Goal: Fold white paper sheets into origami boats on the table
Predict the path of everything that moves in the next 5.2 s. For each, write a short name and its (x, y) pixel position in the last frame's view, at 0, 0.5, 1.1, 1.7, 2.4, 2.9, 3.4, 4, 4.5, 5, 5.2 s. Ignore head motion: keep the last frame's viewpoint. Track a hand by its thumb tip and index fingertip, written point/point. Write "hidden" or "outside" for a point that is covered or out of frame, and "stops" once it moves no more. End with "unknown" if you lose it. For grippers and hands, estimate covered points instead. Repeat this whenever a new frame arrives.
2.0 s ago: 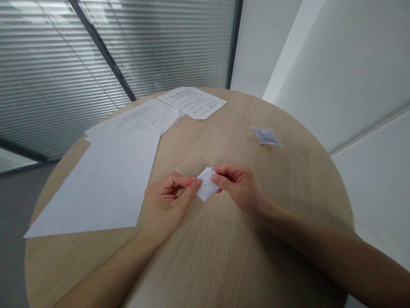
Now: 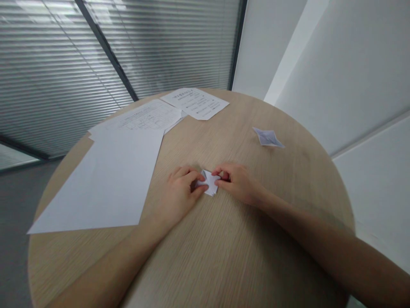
folded white paper boat: (209, 182) (208, 185) (208, 188) (209, 190) (210, 192) (208, 191) (208, 186) (213, 191) (210, 189) (212, 195) (219, 200)
left hand: (204, 185)/(204, 182) (203, 185)/(205, 181) (199, 185)/(199, 190) (196, 186)/(199, 191) (202, 199)/(203, 194) (211, 205)/(209, 183) (209, 193)/(207, 192) (204, 195)/(205, 204) (209, 191)/(204, 186) (202, 185)/(204, 179) (200, 187)/(202, 172)
right hand: (217, 182)/(212, 178) (214, 182)/(212, 182) (214, 182)/(219, 187) (216, 180)/(218, 189) (216, 194)/(216, 191) (212, 188)/(217, 188) (212, 191)/(212, 187) (215, 190)/(210, 190) (220, 184)/(213, 187) (217, 192)/(215, 191) (222, 184)/(221, 195)

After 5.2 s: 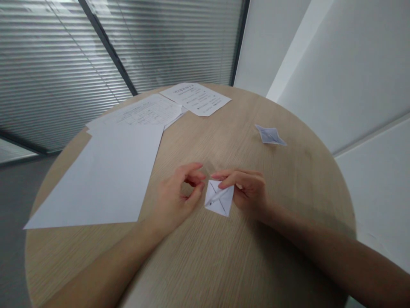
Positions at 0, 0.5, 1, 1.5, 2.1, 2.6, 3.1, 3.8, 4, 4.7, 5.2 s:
folded white paper boat: (219, 198) (217, 185) (202, 172) (206, 177) (211, 181) (212, 183) (213, 178) (212, 180) stops
left hand: (200, 184)/(203, 170) (208, 183)/(208, 176) (195, 175)/(199, 171) (185, 181)/(200, 168) (203, 192)/(212, 184) (207, 190)/(211, 179) (207, 185)/(209, 183) (205, 184)/(209, 189) (206, 183)/(205, 189) stops
right hand: (223, 182)/(221, 193) (225, 172)/(218, 177) (206, 192)/(206, 172) (214, 186)/(213, 186) (220, 194)/(210, 181) (220, 188)/(212, 181) (215, 186)/(214, 188) (215, 183)/(212, 185) (215, 181)/(216, 186) (213, 180)/(220, 186) (213, 180)/(220, 185)

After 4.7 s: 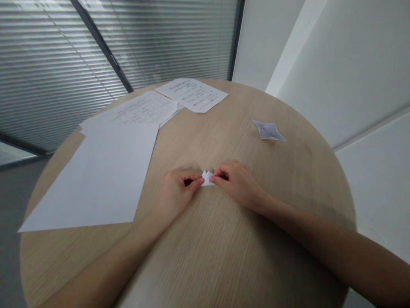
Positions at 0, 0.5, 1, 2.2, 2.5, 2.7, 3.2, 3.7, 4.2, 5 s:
folded white paper boat: (208, 179) (208, 180) (211, 182) (206, 180) (208, 176) (208, 175) (204, 178) (206, 182) (206, 159) (204, 158)
left hand: (202, 179)/(204, 184) (201, 180)/(204, 184) (204, 182)/(205, 182) (201, 182)/(205, 176) (200, 178)/(206, 174) (201, 180)/(206, 174) (202, 183)/(207, 183) (198, 176)/(203, 181) (178, 163)/(176, 162) (174, 158)/(171, 160)
right hand: (211, 178)/(218, 184) (211, 178)/(218, 183) (210, 181)/(213, 175) (209, 185)/(215, 190) (213, 181)/(209, 183) (214, 178)/(209, 180) (214, 178)/(207, 179) (216, 172)/(215, 180) (239, 150)/(239, 154) (239, 149)/(239, 153)

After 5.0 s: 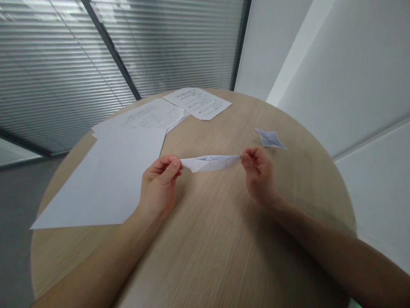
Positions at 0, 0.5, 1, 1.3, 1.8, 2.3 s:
folded white paper boat: (209, 163) (211, 169) (209, 176) (209, 176) (209, 163) (213, 166)
left hand: (181, 161)/(178, 164) (189, 169)/(187, 166) (190, 170)/(192, 171) (189, 169)/(190, 173) (190, 174)/(191, 173) (189, 172)/(192, 169)
right hand: (242, 155)/(242, 158) (237, 163)/(237, 166) (228, 169)/(229, 173) (226, 169)/(228, 174) (227, 172)/(229, 172) (230, 167)/(228, 167)

